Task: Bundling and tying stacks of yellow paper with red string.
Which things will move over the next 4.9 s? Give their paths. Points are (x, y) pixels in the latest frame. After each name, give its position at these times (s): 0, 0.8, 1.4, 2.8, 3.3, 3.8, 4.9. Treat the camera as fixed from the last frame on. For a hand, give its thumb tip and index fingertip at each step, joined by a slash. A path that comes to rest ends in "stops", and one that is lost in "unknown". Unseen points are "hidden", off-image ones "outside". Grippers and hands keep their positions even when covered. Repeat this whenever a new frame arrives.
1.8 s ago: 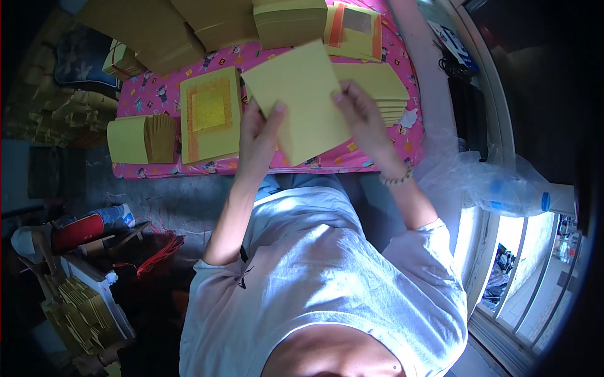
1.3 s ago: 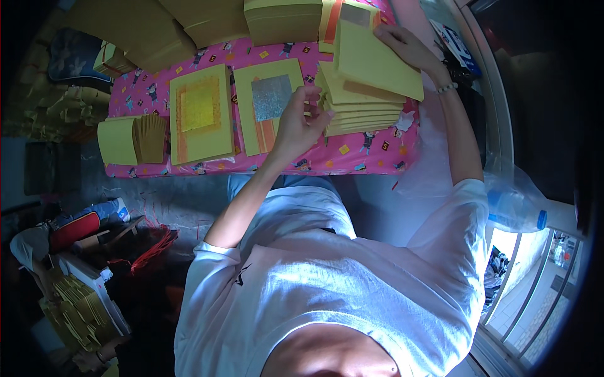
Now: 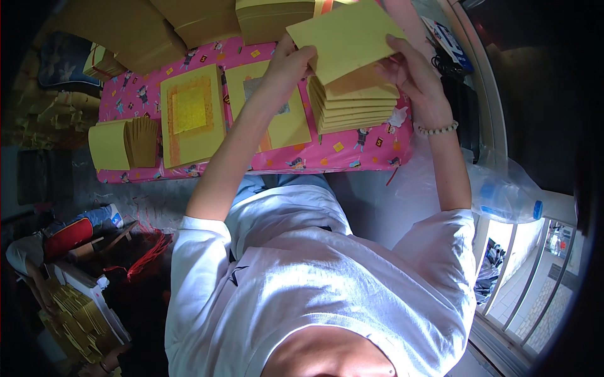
folded yellow paper packet: (345, 40) (353, 85) (352, 92) hidden hidden hidden hidden
stack of folded yellow paper: (355, 102) (353, 101) (352, 103) (345, 100) (359, 101) (339, 96) (339, 96)
left hand: (315, 44)/(315, 36) (329, 86)/(324, 77) (328, 94)/(319, 80) (341, 117)/(344, 92) (345, 103)/(343, 84) (280, 119)/(279, 100) (121, 159)/(136, 160)
right hand: (387, 41)/(379, 41) (382, 91)/(387, 90) (380, 102)/(389, 95) (355, 99)/(362, 78) (368, 83)/(369, 73) (345, 71)/(341, 62) (126, 126)/(138, 118)

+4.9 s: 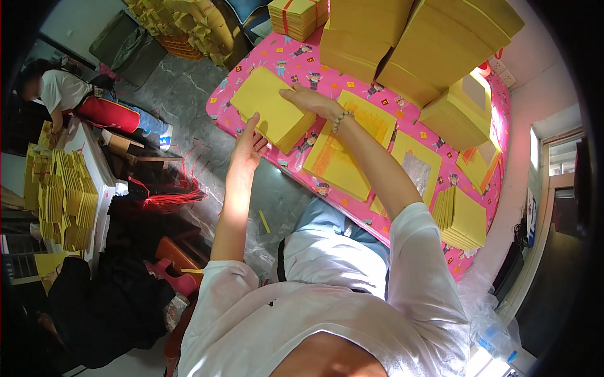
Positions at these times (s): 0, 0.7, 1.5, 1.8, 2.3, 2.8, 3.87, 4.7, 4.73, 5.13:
stack of folded yellow paper: (272, 109) (255, 137) (345, 144) (348, 141) (350, 142) (350, 141) (348, 142) (382, 151) (388, 151) (454, 170)
left hand: (255, 114)/(261, 126) (244, 141)/(248, 135) (340, 172)/(332, 128) (344, 169)/(335, 127) (344, 168)/(343, 138) (344, 170)/(345, 141) (347, 168)/(348, 142) (378, 177)/(378, 148) (382, 177)/(381, 149) (457, 182)/(448, 149)
right hand: (280, 91)/(288, 92) (268, 126)/(277, 119) (355, 177)/(374, 127) (354, 189)/(378, 124) (370, 188)/(388, 119) (374, 188)/(388, 118) (397, 143)/(379, 120) (399, 184)/(422, 136) (403, 187)/(427, 137) (470, 191)/(484, 152)

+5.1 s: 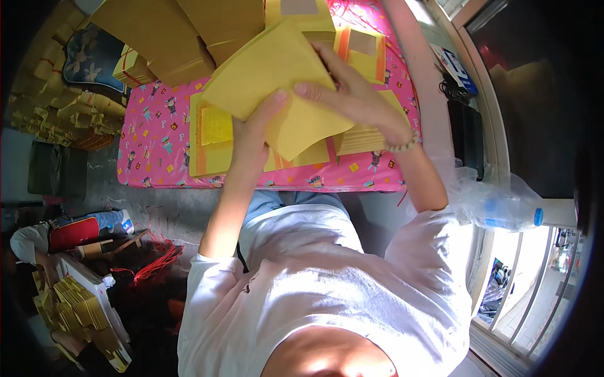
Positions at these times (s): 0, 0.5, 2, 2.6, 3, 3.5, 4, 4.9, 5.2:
stack of folded yellow paper: (368, 135) (368, 135) (368, 135) (368, 135) (368, 135) (371, 112) (342, 104) (303, 111) (301, 107)
stack of folded yellow paper: (278, 87) (378, 69) (374, 106) (373, 101) (373, 102) hidden hidden hidden hidden
left hand: (282, 94)/(266, 75) (380, 137)/(356, 99) (371, 166)/(374, 141) (374, 167)/(375, 140) (367, 168)/(360, 156) (354, 141)/(346, 136) (303, 116)/(309, 114) (266, 95)/(272, 90) (288, 106)/(267, 93)
right hand: (297, 90)/(301, 46) (392, 49)/(371, 38) (372, 100)/(359, 93) (368, 96)/(356, 86) (368, 96)/(355, 85) (369, 80)/(363, 78) (349, 72)/(343, 81) (304, 86)/(298, 97) (335, 69)/(309, 85)

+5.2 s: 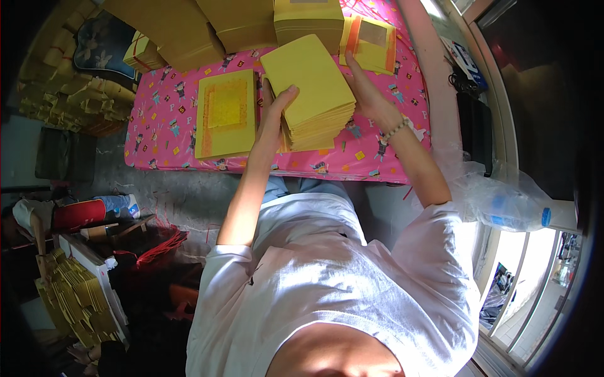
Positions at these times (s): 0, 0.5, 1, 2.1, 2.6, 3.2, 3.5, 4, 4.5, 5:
red string: hidden hidden hidden hidden hidden hidden hidden hidden outside (274, 45)
right hand: (342, 55)/(317, 71) (340, 82)/(325, 82) (337, 83)/(323, 85) (334, 61)/(315, 61) (341, 55)/(323, 50) unknown

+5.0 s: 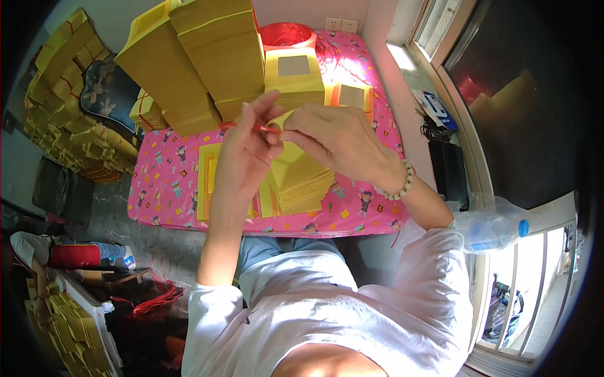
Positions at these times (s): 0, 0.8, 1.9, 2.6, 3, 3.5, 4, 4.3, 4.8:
stack of folded yellow paper: (300, 177) (300, 177) (300, 163) (307, 159) (310, 159) (282, 149) (280, 164) (281, 168) (273, 167)
red string: (268, 129) (302, 110) (285, 159) (293, 154) (306, 187) (256, 182) (253, 156) (266, 134) (286, 138)
left hand: (246, 106)/(277, 98) (239, 118)/(259, 113) (263, 178)/(273, 179) (271, 174)/(277, 171) (262, 151)/(273, 146) (260, 149)/(269, 139) (271, 159)/(277, 156) (276, 149)/(276, 144) (279, 144)/(284, 147)
right hand: (291, 140)/(294, 130) (331, 97)/(317, 101) (329, 151)/(319, 154) unknown

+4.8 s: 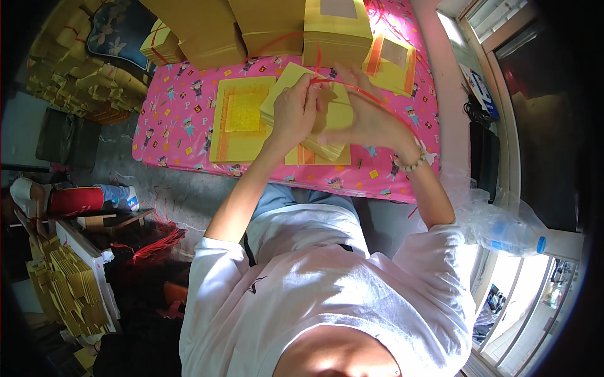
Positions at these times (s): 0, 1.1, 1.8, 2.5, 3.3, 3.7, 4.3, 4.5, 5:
stack of folded yellow paper: (311, 111) (306, 112) (313, 113) (314, 110) (316, 113) (315, 113) (311, 112) (310, 114) (321, 94)
red string: (326, 81) (321, 82) (325, 84) (318, 97) (313, 106) (312, 106) (311, 106) (310, 109) (317, 92)
left hand: (316, 87)/(321, 90) (317, 86)/(321, 90) (317, 86)/(320, 92) (297, 118)/(310, 107) (298, 112)/(307, 107) (278, 89)/(287, 89) (271, 86)/(278, 92) (272, 87)/(278, 93) (257, 79)/(275, 75)
right hand: (327, 133)/(337, 69) (335, 152)/(328, 86) (319, 73)/(315, 76) (330, 75)/(334, 81) (374, 138)/(369, 140) (353, 134)/(348, 138) (351, 133)/(348, 135) (353, 132)/(349, 131) (387, 94)/(383, 90)

